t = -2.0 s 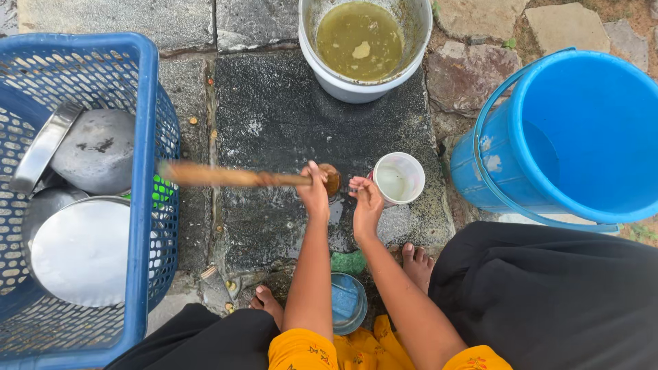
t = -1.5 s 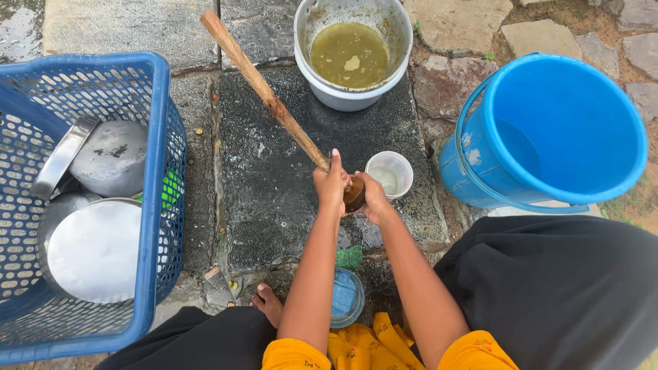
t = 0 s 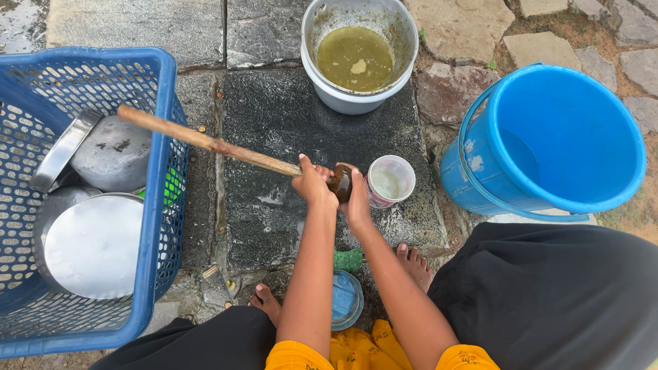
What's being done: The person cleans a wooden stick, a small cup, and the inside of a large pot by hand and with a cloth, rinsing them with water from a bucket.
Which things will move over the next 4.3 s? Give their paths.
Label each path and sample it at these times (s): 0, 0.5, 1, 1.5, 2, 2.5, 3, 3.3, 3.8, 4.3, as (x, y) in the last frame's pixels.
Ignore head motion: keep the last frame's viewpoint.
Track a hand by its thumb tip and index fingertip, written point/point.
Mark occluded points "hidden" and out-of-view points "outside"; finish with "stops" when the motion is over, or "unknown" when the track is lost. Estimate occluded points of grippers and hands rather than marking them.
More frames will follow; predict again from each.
long wooden stick with round masher head: (242, 154) (336, 116) (212, 164) (251, 152) (259, 143) (299, 158) (318, 101) (277, 142) (287, 133) (312, 145)
small white plastic cup with pink label: (390, 182) (390, 182) (390, 182) (390, 182) (390, 182) (390, 182) (390, 182) (390, 182) (379, 195) (403, 207)
left hand: (301, 156)/(312, 173) (356, 171)/(342, 183) (305, 162)/(303, 175) (320, 165)/(317, 175) (329, 157)/(326, 168) (324, 139)/(327, 154) (375, 154)/(366, 171) (338, 143)/(338, 157) (323, 150)/(321, 163) (328, 130)/(325, 150)
right hand: (357, 172)/(346, 162) (344, 204)/(335, 195) (387, 169)/(384, 177) (358, 203)/(360, 203) (358, 205)/(360, 208) (362, 153)/(356, 160) (377, 170)/(365, 180) (377, 168)/(371, 159) (358, 218)/(371, 200) (398, 205)/(397, 189)

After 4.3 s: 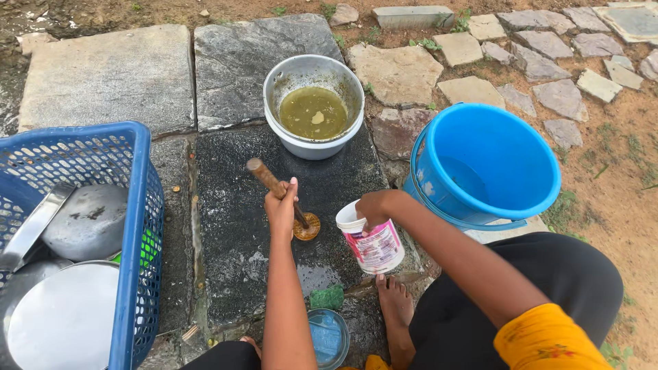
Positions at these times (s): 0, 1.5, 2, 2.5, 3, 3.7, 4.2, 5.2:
long wooden stick with round masher head: (280, 191) (218, 208) (172, 234) (183, 222) (208, 215) (216, 226) (227, 220) (250, 236)
small white plastic cup with pink label: (371, 237) (389, 260) (398, 280) (387, 217) (473, 156) (444, 187) (452, 159) (321, 228)
left hand: (292, 176)/(292, 195) (239, 180)/(247, 185) (176, 207)/(189, 208) (191, 201)/(209, 215) (228, 200)/(235, 213) (238, 209)/(251, 223) (248, 209)/(252, 220) (232, 178)/(246, 198)
right hand: (367, 237)/(364, 222) (375, 262)/(373, 249) (390, 282)/(385, 270) (359, 206)/(371, 197) (455, 153)/(454, 137) (418, 210)/(408, 198) (472, 169)/(469, 165) (350, 237)/(353, 237)

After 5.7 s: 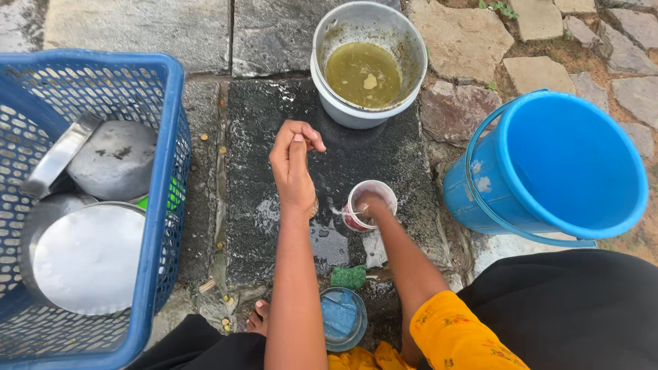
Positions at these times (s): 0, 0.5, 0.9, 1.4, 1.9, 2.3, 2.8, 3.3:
long wooden stick with round masher head: (309, 203) (313, 204) (311, 170) (226, 200) (249, 137) (262, 170) (306, 167) (303, 193)
left hand: (298, 133)/(316, 139) (311, 117)/(321, 106) (322, 173)/(318, 184) (284, 186)/(296, 200) (328, 169)/(324, 181) (291, 165)/(295, 179) (320, 156)/(315, 161) (311, 165)/(304, 178)
right hand: (353, 207)/(357, 210) (305, 118)/(306, 112) (364, 193)/(366, 203) (329, 194)/(314, 197) (332, 189)/(324, 182) (359, 197)/(357, 207) (355, 202)/(360, 207) (324, 160)/(323, 157)

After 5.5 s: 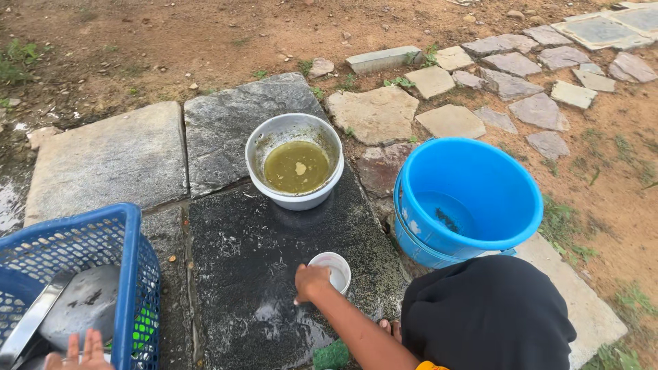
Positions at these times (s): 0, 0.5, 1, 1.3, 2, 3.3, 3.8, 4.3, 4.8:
small white plastic cup with pink label: (328, 275) (357, 251) (380, 246) stops
large aluminium pot: (294, 156) (294, 156) (294, 156) (293, 162) (302, 161) (268, 281) (281, 281) (289, 280) (290, 280)
right hand: (293, 302)/(305, 272) (339, 264)/(336, 253) (324, 208)/(330, 204) (324, 182)/(333, 186) (329, 173)/(333, 173) (317, 280)/(313, 278) (315, 278)/(318, 255) (279, 313)/(282, 300) (323, 335)/(311, 327)

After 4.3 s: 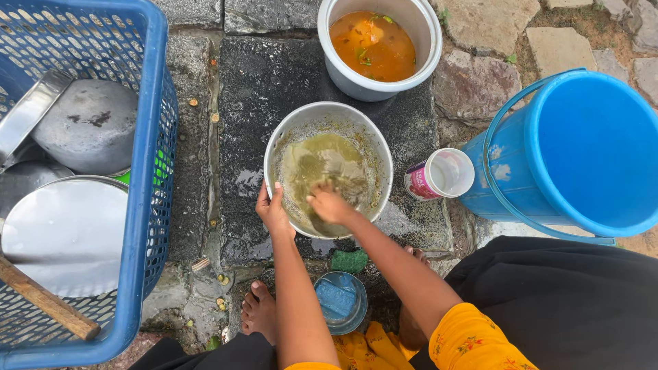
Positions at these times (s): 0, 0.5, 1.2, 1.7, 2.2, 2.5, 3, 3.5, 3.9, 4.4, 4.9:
large aluminium pot: (328, 170) (328, 170) (335, 173) (332, 167) (334, 167) (337, 166) (336, 166) (341, 163) (341, 161) (345, 170) (342, 167)
left hand: (279, 184)/(270, 175) (278, 184)/(271, 175) (286, 179)/(277, 167) (284, 182)/(275, 172) (287, 189)/(275, 174) (291, 187)/(279, 174) (290, 191)/(277, 179) (306, 198)/(284, 184) (307, 195)/(281, 172) (304, 195)/(289, 170) (292, 185)/(284, 174)
right hand: (311, 199)/(314, 186) (356, 238)/(347, 226) (305, 209)/(307, 196) (354, 226)/(343, 219) (350, 229)/(351, 217) (352, 208)/(364, 213) (322, 235)/(316, 220) (325, 228)/(319, 213) (340, 224)/(332, 214) (369, 211)/(374, 205) (303, 195)/(302, 188)

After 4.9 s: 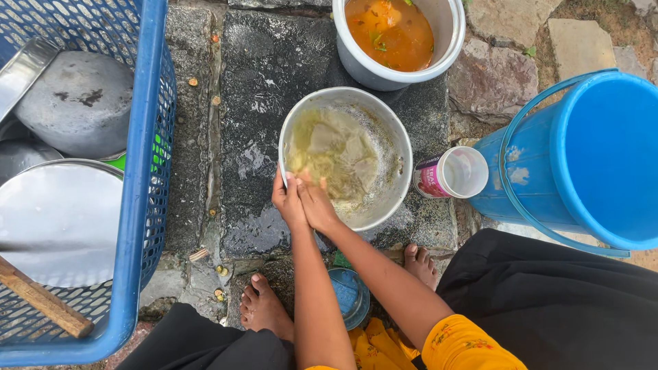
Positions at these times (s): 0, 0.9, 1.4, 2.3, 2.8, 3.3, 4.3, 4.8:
left hand: (289, 173)/(281, 161) (287, 174)/(277, 164) (291, 173)/(283, 161) (293, 175)/(283, 158) (276, 173)/(281, 153) (304, 189)/(284, 162) (309, 182)/(295, 151) (303, 179)/(284, 154)
right hand: (300, 184)/(300, 176) (299, 191)/(296, 195) (346, 229)/(333, 214) (322, 202)/(325, 190) (307, 214)/(308, 210) (320, 207)/(322, 193) (322, 207)/(327, 189) (348, 215)/(340, 208)

